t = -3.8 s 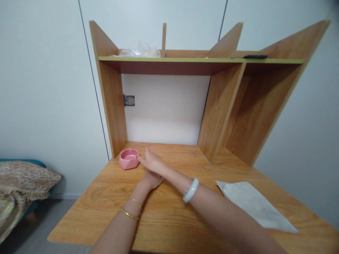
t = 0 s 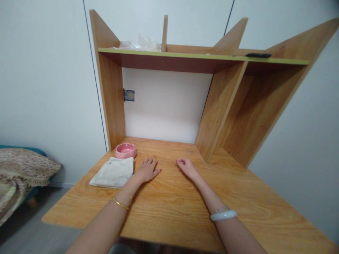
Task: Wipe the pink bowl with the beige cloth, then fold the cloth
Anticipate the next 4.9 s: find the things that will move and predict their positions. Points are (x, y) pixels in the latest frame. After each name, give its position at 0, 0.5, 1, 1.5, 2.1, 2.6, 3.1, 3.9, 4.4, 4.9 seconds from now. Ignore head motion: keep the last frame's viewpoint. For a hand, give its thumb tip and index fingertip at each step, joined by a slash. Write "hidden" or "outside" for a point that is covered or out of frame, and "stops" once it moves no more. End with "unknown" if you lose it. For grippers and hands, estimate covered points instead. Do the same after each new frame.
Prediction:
pink bowl: (126, 151) (126, 151) (126, 151) (126, 151) (126, 151) (126, 151) (124, 150) (143, 147) (163, 154) (161, 156)
right hand: (177, 162)/(176, 166) (178, 168)/(176, 170) (178, 168)/(175, 170) (177, 169)/(175, 170) (177, 168)/(175, 170) (139, 161)/(137, 161) (122, 153)/(123, 154) (148, 146)/(146, 150) (171, 156)/(166, 156) (169, 159)/(165, 158)

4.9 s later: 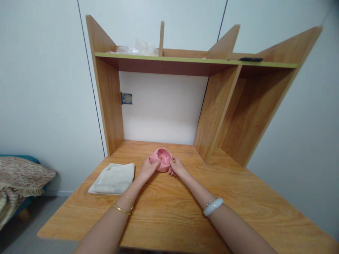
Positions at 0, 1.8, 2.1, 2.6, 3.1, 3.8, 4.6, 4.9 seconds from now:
beige cloth: (114, 179) (155, 141) (192, 143) (184, 169) (186, 172) (188, 153) (200, 159) (193, 167)
right hand: (169, 162)/(166, 161) (160, 134)/(159, 135) (195, 136)/(194, 137) (180, 165)/(180, 164) (187, 161)/(188, 161) (193, 133)/(194, 136) (203, 120)/(204, 122) (184, 132)/(184, 134)

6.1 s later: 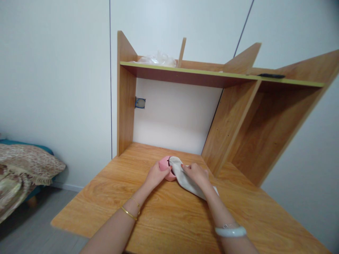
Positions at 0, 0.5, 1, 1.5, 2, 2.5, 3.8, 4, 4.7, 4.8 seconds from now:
pink bowl: (167, 167) (168, 167) (171, 169) (173, 170) (179, 162) (175, 164) (176, 167) (176, 167) (174, 169) (174, 169)
beige cloth: (188, 181) (196, 182) (198, 183) (200, 184) (201, 187) stops
left hand: (170, 169)/(166, 163) (171, 170)/(166, 163) (172, 173)/(168, 164) (173, 173)/(166, 156) (181, 177)/(172, 161) (177, 176)/(170, 163) (182, 183)/(176, 167) (181, 182)/(175, 167) (173, 177)/(172, 162) (173, 177)/(172, 161)
right hand: (183, 165)/(187, 175) (174, 170)/(181, 165) (179, 169)/(182, 165) (180, 170)/(182, 165) (182, 167)/(186, 164) (177, 169)/(185, 165) (184, 171)/(188, 164) (182, 174)/(188, 165) (178, 174)/(185, 163) (176, 174)/(185, 163)

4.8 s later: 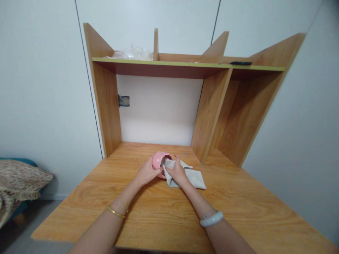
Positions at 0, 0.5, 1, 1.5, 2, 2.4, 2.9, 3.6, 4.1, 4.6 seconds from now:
pink bowl: (161, 162) (163, 165) (164, 163) (165, 157) (167, 159) (167, 160) (166, 163) (157, 159) (166, 159) (168, 163)
beige cloth: (188, 176) (189, 177) (189, 177) (187, 176) (187, 178) (186, 178) (184, 179) (180, 177) (183, 178) (184, 179)
left hand: (161, 170)/(159, 155) (162, 172)/(160, 154) (165, 170)/(155, 152) (168, 171)/(160, 157) (169, 173)/(162, 157) (169, 173)/(161, 158) (168, 174)/(161, 160) (162, 164)/(157, 159) (169, 170)/(162, 159) (170, 175)/(164, 160)
right hand: (165, 167)/(173, 156) (170, 166)/(173, 155) (174, 164)/(176, 154) (169, 162)/(174, 155) (170, 164)/(172, 158) (171, 163)/(178, 155) (174, 163)/(180, 152) (171, 162)/(176, 163) (171, 164)/(176, 157) unknown

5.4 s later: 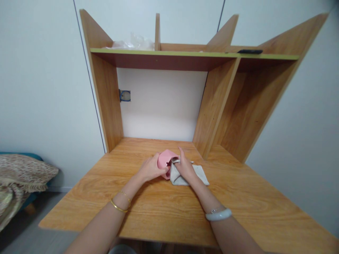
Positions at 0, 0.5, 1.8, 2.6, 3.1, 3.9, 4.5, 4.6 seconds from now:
left hand: (168, 168)/(164, 156) (168, 164)/(162, 152) (168, 167)/(160, 149) (168, 170)/(163, 149) (167, 161)/(156, 144) (168, 165)/(161, 155) (166, 163)/(162, 151) (165, 160)/(161, 149)

